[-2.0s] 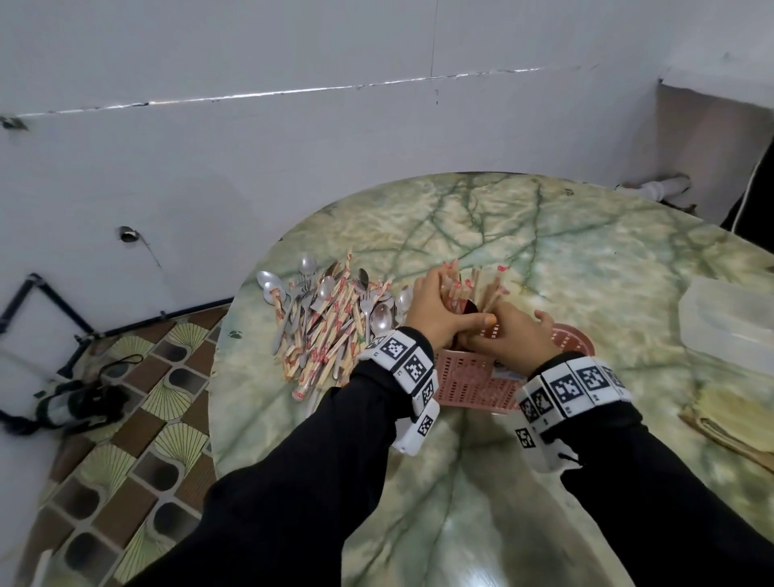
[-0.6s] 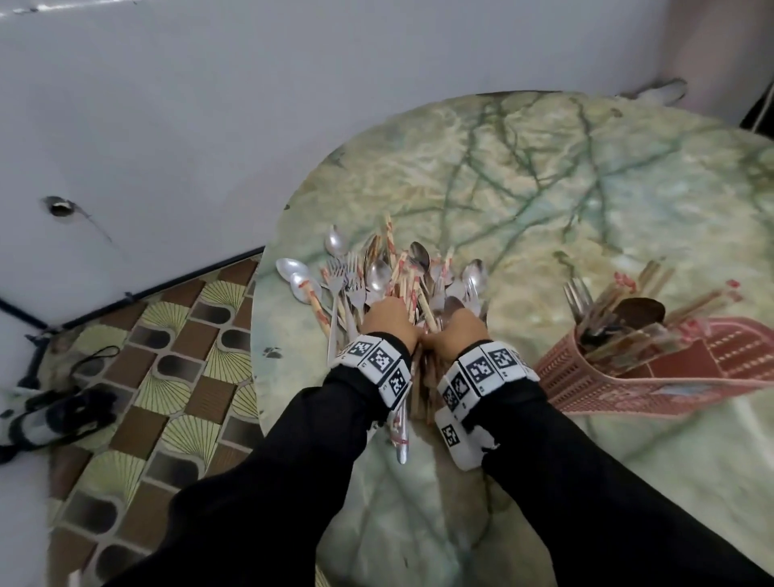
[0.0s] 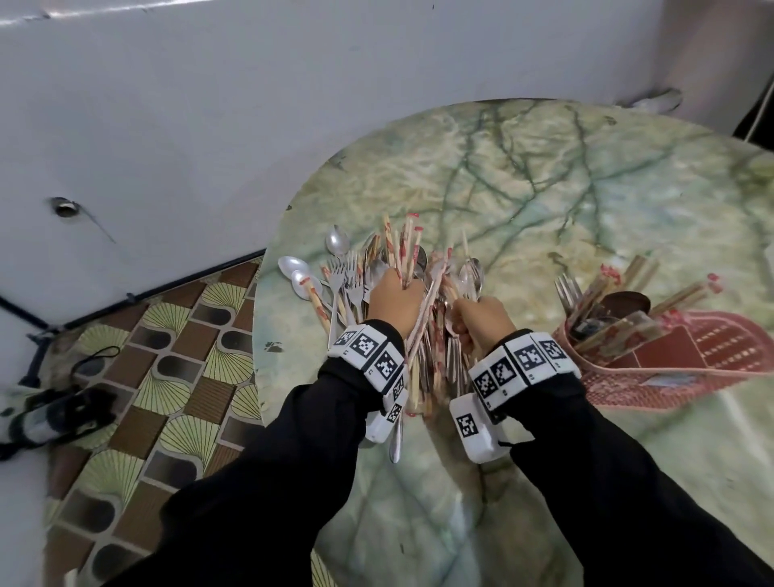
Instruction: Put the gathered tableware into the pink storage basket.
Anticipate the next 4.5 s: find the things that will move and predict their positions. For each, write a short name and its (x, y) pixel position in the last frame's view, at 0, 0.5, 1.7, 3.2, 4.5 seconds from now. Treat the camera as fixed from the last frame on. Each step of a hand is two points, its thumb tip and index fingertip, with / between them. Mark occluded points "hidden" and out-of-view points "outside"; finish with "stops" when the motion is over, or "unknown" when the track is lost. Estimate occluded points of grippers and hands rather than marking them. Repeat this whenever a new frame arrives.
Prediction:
bunch of wrapped chopsticks and metal cutlery: (464, 290) (482, 294) (469, 303) outside (666, 315)
bunch of wrapped chopsticks with a knife: (405, 276) (413, 294) (427, 296) (550, 297) (531, 319)
left hand: (416, 279)/(412, 273) (432, 318)/(413, 315) (436, 316)/(427, 336) (634, 333)/(563, 291) (612, 365)/(522, 312)
right hand: (454, 315)/(457, 319) (467, 323)/(466, 318) (459, 336)/(463, 341) outside (665, 345)/(636, 320)

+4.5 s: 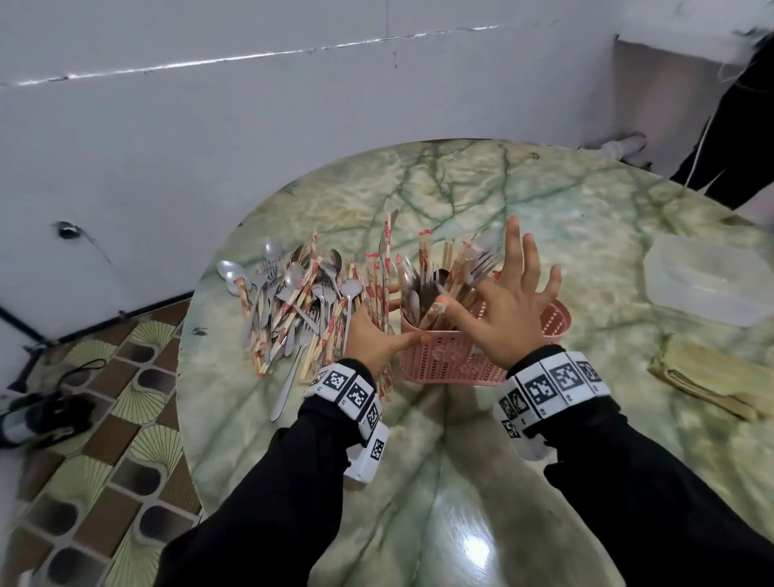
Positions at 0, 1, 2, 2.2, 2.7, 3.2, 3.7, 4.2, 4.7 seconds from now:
bunch of wrapped chopsticks and metal cutlery: (457, 284) (429, 280) (452, 284) (452, 284) (452, 286) hidden hidden hidden hidden
bunch of wrapped chopsticks with a knife: (381, 297) (381, 296) (380, 294) (372, 292) (388, 219) (552, 265) (565, 145) (543, 208) (512, 255)
left hand: (435, 330)/(384, 295) (426, 334)/(395, 301) (427, 334)/(395, 302) (421, 329)/(389, 300) (426, 250)/(410, 219) (531, 321)/(477, 204) (606, 187)/(606, 151) (565, 228)/(546, 220) (532, 271)/(522, 260)
right hand: (435, 300)/(455, 295) (381, 317)/(413, 279) (442, 332)/(461, 276) (439, 341)/(465, 268) (516, 265)/(508, 196) (478, 273)/(473, 272) (588, 280)/(592, 245) (543, 341)/(550, 298) (543, 341)/(548, 297)

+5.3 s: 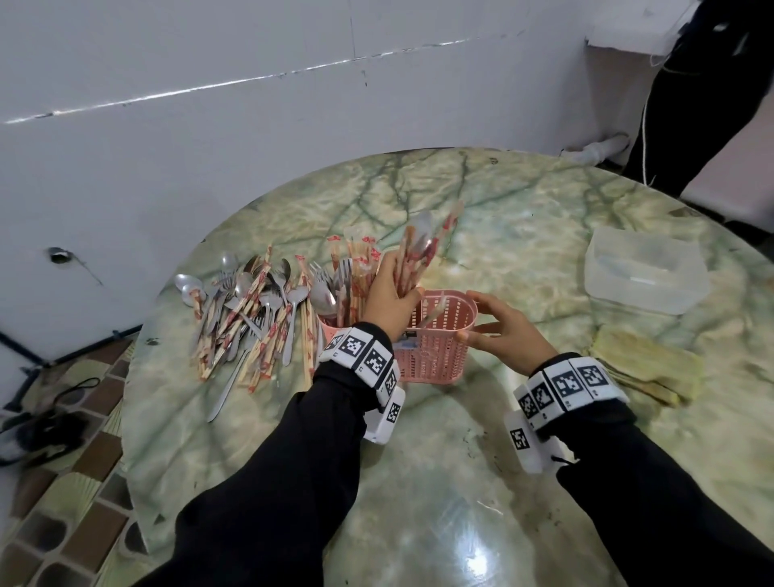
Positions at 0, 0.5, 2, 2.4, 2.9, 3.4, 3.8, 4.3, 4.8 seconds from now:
bunch of wrapped chopsticks with a knife: (415, 264) (421, 287) (408, 288) stops
bunch of spoons, forks and chopsticks: hidden hidden (308, 299) (309, 300) (311, 299) (314, 290) (312, 283) (333, 300) (314, 295)
bunch of forks and wrapped chopsticks: hidden hidden hidden hidden (264, 297) (255, 285) (241, 268) (258, 282) (262, 289)
left hand: (422, 288)/(413, 256) (435, 276)/(412, 243) (278, 321)/(267, 320) (282, 321)/(271, 309) (276, 317)/(269, 319) (271, 304)/(261, 310) (252, 270)/(251, 278) (264, 295)/(259, 286) (264, 302)/(258, 293)
right hand: (457, 335)/(463, 293) (434, 326)/(457, 293) (289, 332)/(323, 313) (291, 329)/(305, 329) (299, 316)/(312, 319) (302, 299)/(302, 307) (300, 287)/(303, 287) (316, 313)/(338, 316) (305, 315)/(312, 316)

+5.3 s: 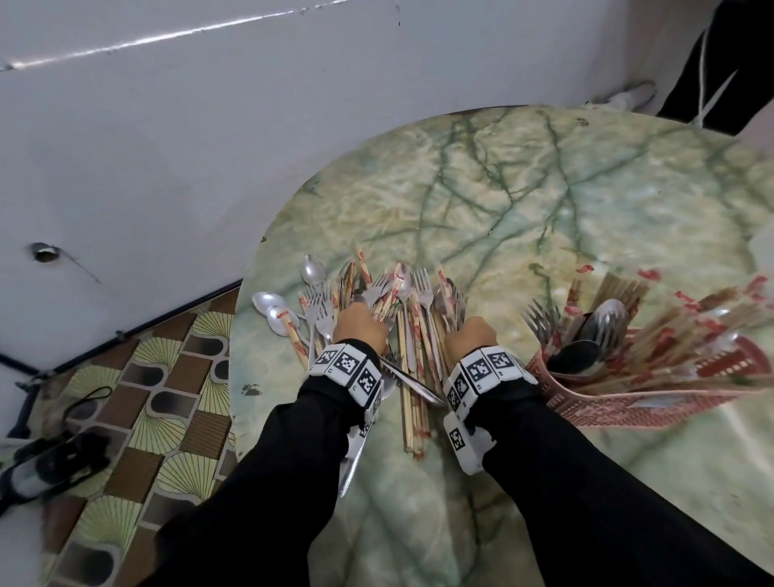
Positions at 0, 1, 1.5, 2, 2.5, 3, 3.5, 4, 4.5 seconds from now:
bunch of spoons, forks and chopsticks: (455, 315) (460, 306) (464, 302) (456, 285) (486, 290) outside outside (739, 286) (725, 312)
bunch of forks and wrapped chopsticks: (377, 300) (407, 265) (406, 242) (365, 199) (364, 216) (634, 273) (731, 300) (691, 295) (688, 292)
left hand: (393, 317)/(367, 312) (410, 280)/(409, 292) (411, 257)/(413, 258) (382, 212)/(379, 202) (422, 234)/(403, 227) (671, 297)/(685, 326) (767, 313)/(771, 330) (724, 303)/(737, 322) (719, 301)/(738, 320)
right hand: (458, 336)/(457, 347) (463, 326)/(465, 322) (460, 322)/(464, 324) (446, 296)/(442, 298) (465, 309)/(466, 301) outside outside (689, 297)/(679, 270) (681, 329)/(681, 267)

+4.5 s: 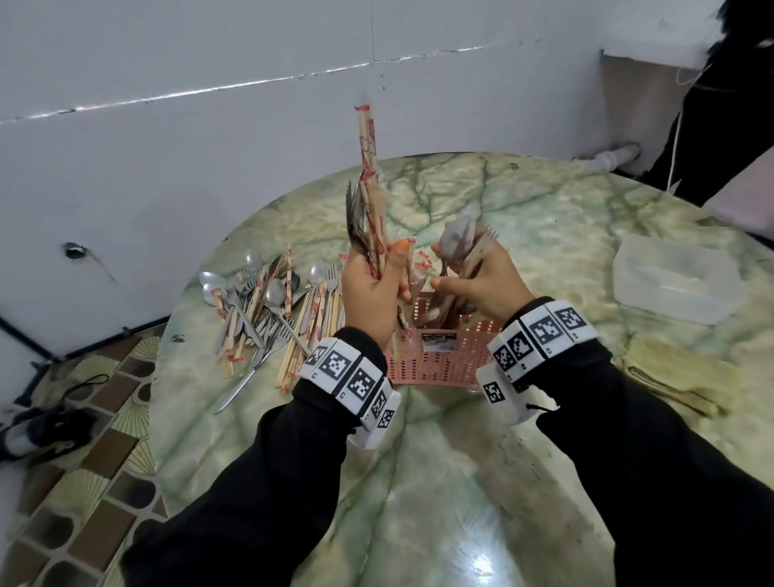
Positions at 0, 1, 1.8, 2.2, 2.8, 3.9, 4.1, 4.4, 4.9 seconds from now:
bunch of spoons, forks and chopsticks: (460, 269) (446, 297) (446, 297) hidden hidden hidden hidden hidden hidden
bunch of forks and wrapped chopsticks: (369, 230) (348, 224) (349, 219) (418, 226) (416, 206) (479, 226) (468, 247) (482, 264) (475, 268)
left hand: (399, 241)/(399, 249) (382, 235)/(378, 240) (386, 235)/(385, 253) (453, 239)/(445, 246) (458, 208)/(432, 206) (501, 256)/(458, 247) (479, 288)/(457, 244) (481, 302)/(461, 224) (478, 281)/(475, 272)
right hand: (433, 280)/(444, 241) (503, 347)/(503, 260) (437, 342)/(450, 280) (455, 346)/(453, 291) (466, 344)/(458, 301) stops

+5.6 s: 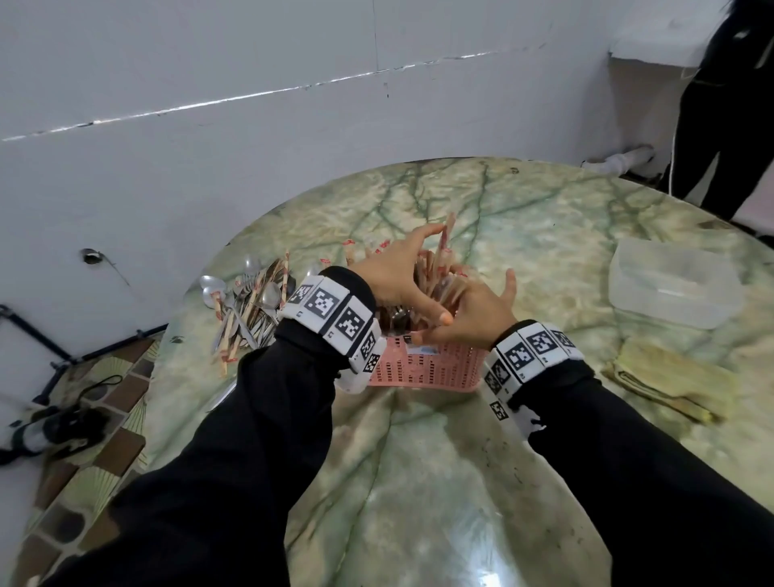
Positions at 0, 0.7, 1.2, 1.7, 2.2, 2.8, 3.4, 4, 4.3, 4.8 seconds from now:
bunch of forks and wrapped chopsticks: (438, 276) (410, 285) (410, 283) (415, 290) hidden hidden hidden hidden hidden hidden
small bunch of spoons, forks and chopsticks: hidden hidden hidden hidden (200, 299) (220, 295) (228, 293) (214, 279) (214, 280) (242, 296)
small bunch of forks and wrapped chopsticks: hidden hidden hidden hidden hidden (284, 296) (289, 295) (294, 273) (288, 289) (295, 298)
left hand: (447, 318)/(441, 227) (352, 286)/(301, 210) (386, 311)/(344, 235) (354, 352)/(324, 248) (218, 310)/(220, 298) (249, 311)/(235, 312) (253, 314)/(240, 316) (222, 296)/(223, 294) (233, 291)/(227, 291) (257, 308)/(245, 310)
right hand: (407, 337)/(420, 300) (412, 331)/(416, 250) (407, 304)/(413, 286) (411, 339)/(456, 249) (267, 253)/(282, 221) (265, 324)/(291, 313) (287, 310)/(289, 326) (292, 283)/(291, 289) (283, 292)/(289, 309) (293, 323)/(324, 269)

